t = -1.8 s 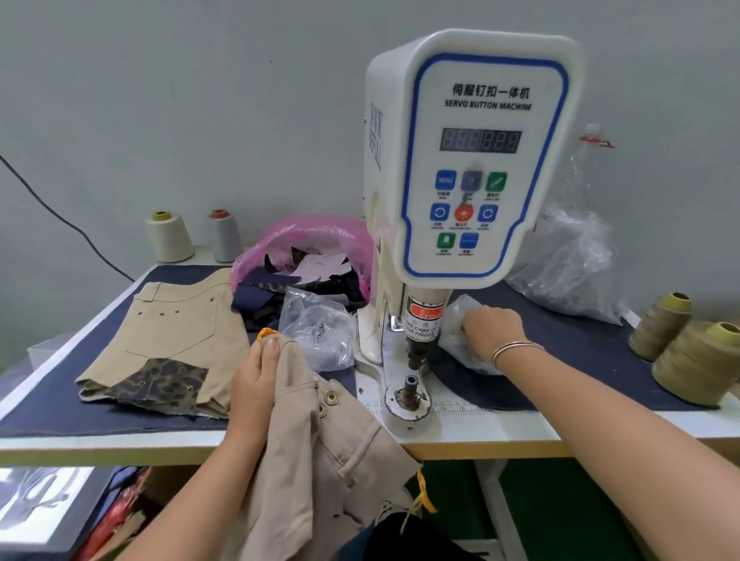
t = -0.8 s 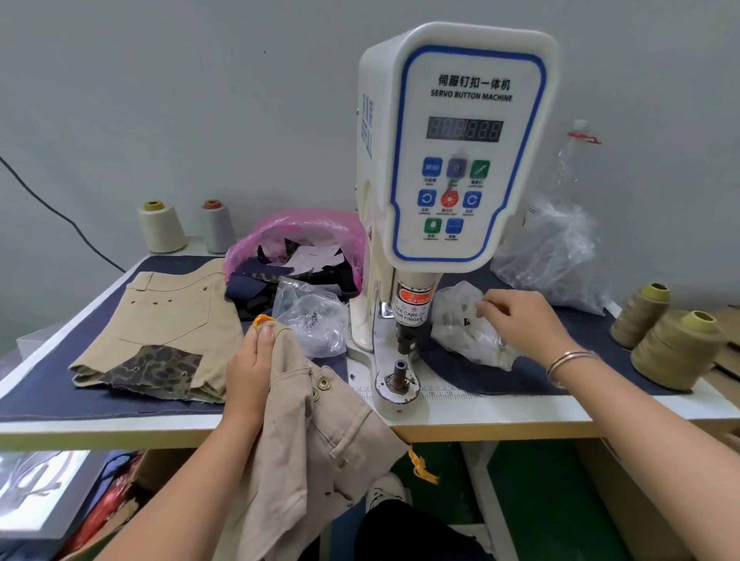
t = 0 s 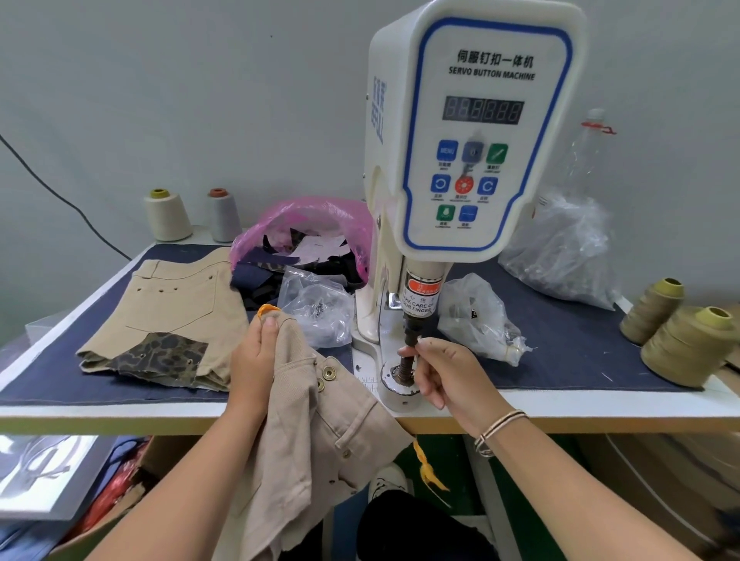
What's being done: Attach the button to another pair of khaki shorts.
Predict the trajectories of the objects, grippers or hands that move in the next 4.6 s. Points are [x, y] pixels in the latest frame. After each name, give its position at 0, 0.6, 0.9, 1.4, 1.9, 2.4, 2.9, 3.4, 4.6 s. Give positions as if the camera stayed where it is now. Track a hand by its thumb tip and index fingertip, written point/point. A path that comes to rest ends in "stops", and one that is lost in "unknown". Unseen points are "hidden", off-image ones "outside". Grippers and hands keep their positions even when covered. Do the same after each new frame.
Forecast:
small metal button stud: hidden hidden hidden hidden hidden [312, 347] [418, 363] [418, 349] [406, 351]
right hand: [416, 340]/[397, 355] [412, 362]/[391, 356] [332, 333]/[314, 335] [329, 311]/[321, 310] [323, 306]/[322, 310] [316, 349]/[326, 350] [420, 368]/[424, 369] [424, 354]/[418, 342] [408, 353]/[403, 349]

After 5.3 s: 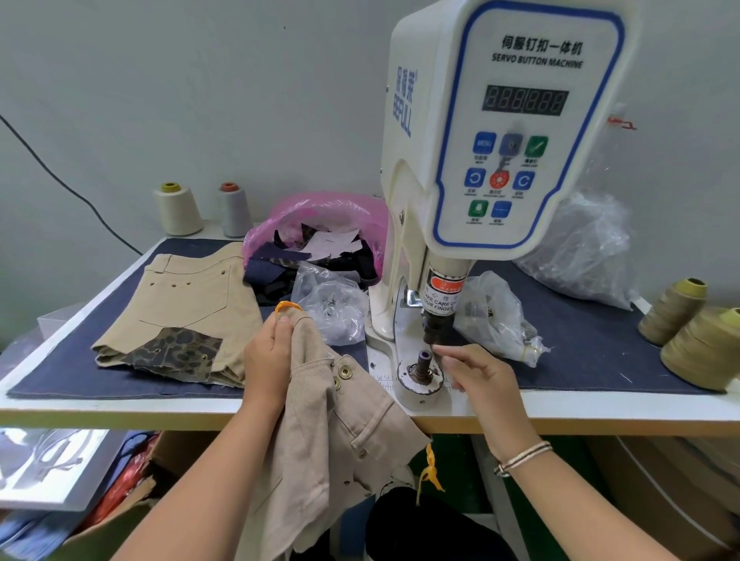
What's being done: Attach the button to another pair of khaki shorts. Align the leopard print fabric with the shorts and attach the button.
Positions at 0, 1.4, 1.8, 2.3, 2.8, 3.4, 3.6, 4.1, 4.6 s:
khaki shorts with orange cord: [328, 428] [337, 360] [334, 382] [303, 410] [257, 410] [246, 406] [248, 394] [227, 425] [264, 512]
leopard print fabric piece with white back: [332, 244] [325, 251] [311, 238] [323, 248] [304, 345] [309, 334] [330, 318] [168, 339] [156, 465]
left hand: [285, 315]/[296, 337] [311, 311]/[307, 327] [302, 308]/[300, 337] [280, 287]/[294, 297] [245, 261]/[231, 274] [189, 320]/[195, 319] [162, 270]/[183, 272] [174, 305]/[195, 308] [222, 379]/[220, 401]
right hand: [442, 359]/[432, 349] [342, 245]/[342, 246] [325, 214]/[328, 229] [358, 228]/[345, 244] [295, 365]/[297, 368] [323, 338]/[334, 353] [342, 312]/[348, 329] [158, 389]/[155, 379] [236, 345]/[252, 322]

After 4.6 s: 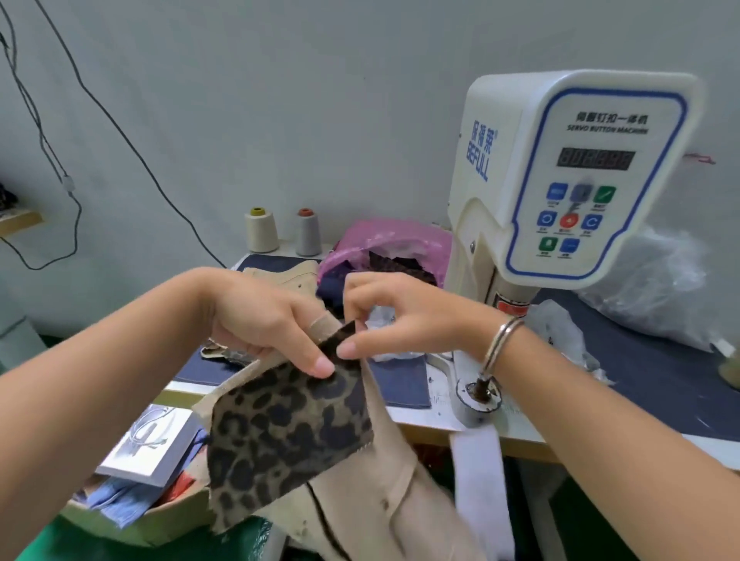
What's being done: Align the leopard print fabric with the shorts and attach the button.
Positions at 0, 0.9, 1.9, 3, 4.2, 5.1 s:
khaki shorts with orange cord: [358, 480] [458, 490] [451, 484] [446, 473] [430, 454] [433, 452]
leopard print fabric piece with white back: [289, 426] [485, 433] [485, 422] [457, 403] [441, 383] [434, 381]
left hand: [326, 370]/[334, 384] [437, 420]/[428, 417] [433, 434]/[424, 419] [399, 385]/[379, 397] [380, 369]/[381, 387] [353, 371]/[371, 388]
right hand: [336, 345]/[347, 327] [545, 399]/[555, 424] [526, 407]/[539, 422] [516, 401]/[525, 422] [497, 371]/[500, 377] [491, 368]/[488, 371]

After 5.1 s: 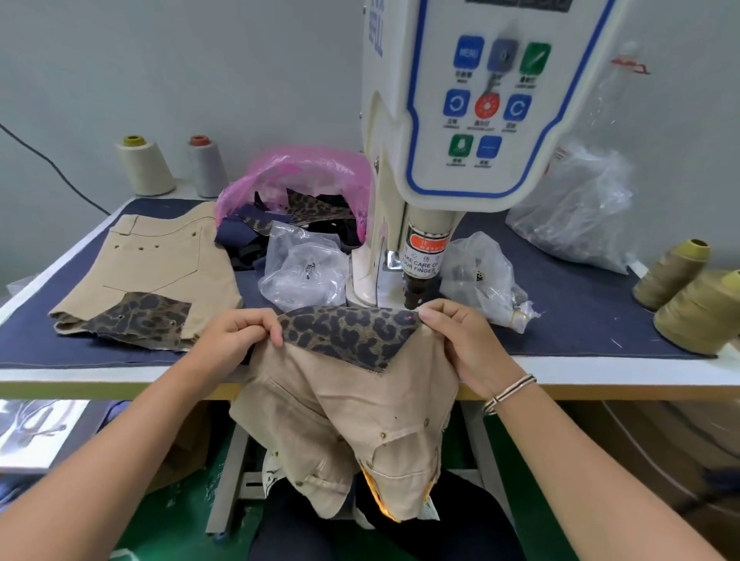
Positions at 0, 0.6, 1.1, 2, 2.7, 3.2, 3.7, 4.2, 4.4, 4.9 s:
khaki shorts with orange cord: [353, 411] [351, 410] [347, 412] [348, 410] [348, 411] [372, 421] [359, 423] stops
leopard print fabric piece with white back: [353, 333] [353, 334] [358, 335] [357, 334] [355, 334] [408, 366] [399, 368] stops
left hand: [262, 330]/[279, 349] [267, 329]/[278, 344] [278, 326]/[300, 331] [288, 334]/[288, 322] [281, 329]/[285, 323] [324, 358]/[342, 368] [319, 355]/[338, 359] stops
right hand: [415, 313]/[411, 317] [426, 310]/[436, 306] [422, 320]/[429, 306] [424, 316]/[434, 305] [425, 315]/[436, 305] [480, 331]/[481, 326] [475, 281]/[478, 273] [476, 297]/[469, 277] [477, 294]/[473, 282] [489, 262]/[483, 277]

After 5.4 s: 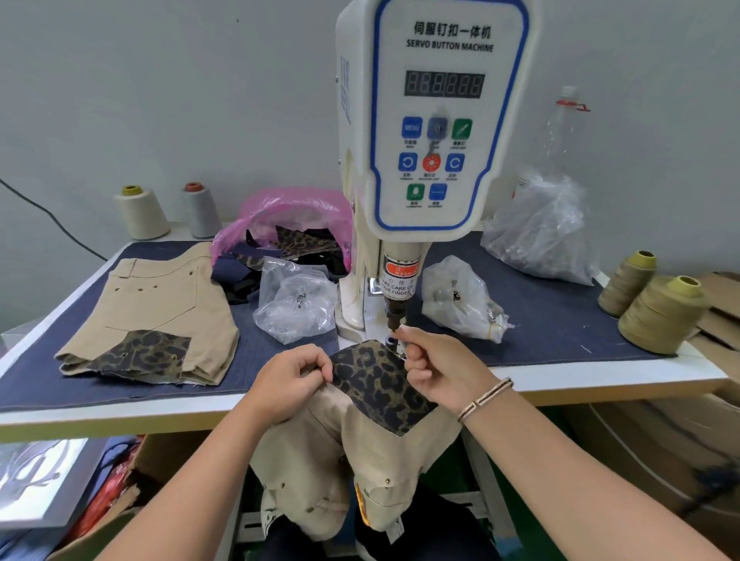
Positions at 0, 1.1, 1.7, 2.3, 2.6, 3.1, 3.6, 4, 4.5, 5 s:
khaki shorts with orange cord: [353, 445] [336, 449] [330, 442] [332, 442] [332, 442] [331, 442] [331, 442] [334, 445] [349, 444] [348, 443]
leopard print fabric piece with white back: [379, 385] [367, 398] [362, 393] [365, 392] [366, 393] [365, 393] [360, 391] [375, 401] [387, 389] [386, 389]
small metal button stud: hidden hidden hidden hidden hidden hidden [291, 291] [345, 366] [389, 333] [389, 338]
right hand: [392, 333]/[388, 337] [299, 291]/[294, 307] [306, 293]/[303, 287] [312, 297]/[305, 291] [309, 299]/[306, 295] [307, 293]/[307, 299] [299, 296]/[290, 291] [346, 363]/[348, 364] [388, 330]/[389, 335] [391, 338]/[384, 334]

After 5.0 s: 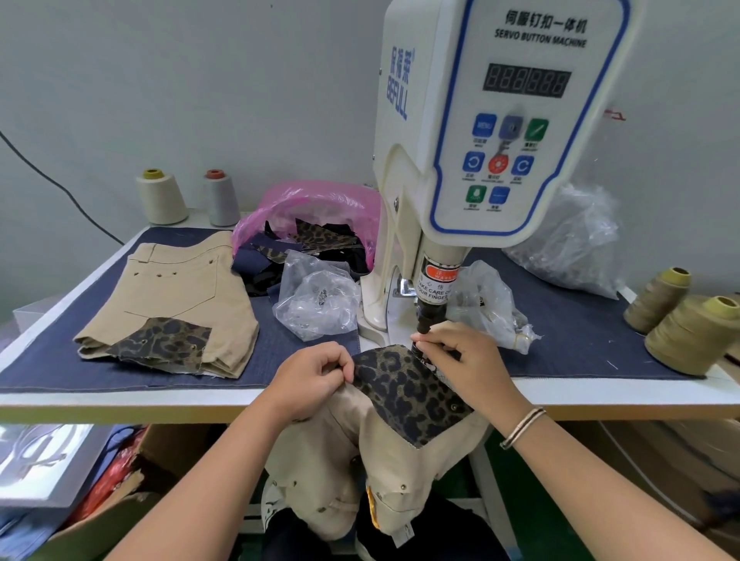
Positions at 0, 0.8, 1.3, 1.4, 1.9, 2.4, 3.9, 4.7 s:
khaki shorts with orange cord: [368, 446] [400, 447] [405, 431] [405, 431] [405, 427] [402, 430] [415, 460] [354, 441]
leopard print fabric piece with white back: [408, 393] [447, 370] [452, 356] [459, 359] [459, 356] [459, 357] [526, 400] [415, 495]
left hand: [332, 377]/[350, 381] [393, 359]/[401, 344] [403, 348]/[400, 359] [407, 344]/[404, 355] [401, 346]/[399, 336] [399, 344]/[377, 324] [392, 423]/[389, 429] [358, 351]/[354, 360]
right hand: [418, 342]/[411, 338] [446, 371]/[448, 370] [453, 356]/[443, 336] [465, 343]/[447, 328] [458, 343]/[454, 346] [466, 348]/[449, 341] [480, 346]/[464, 346] [488, 297]/[482, 301]

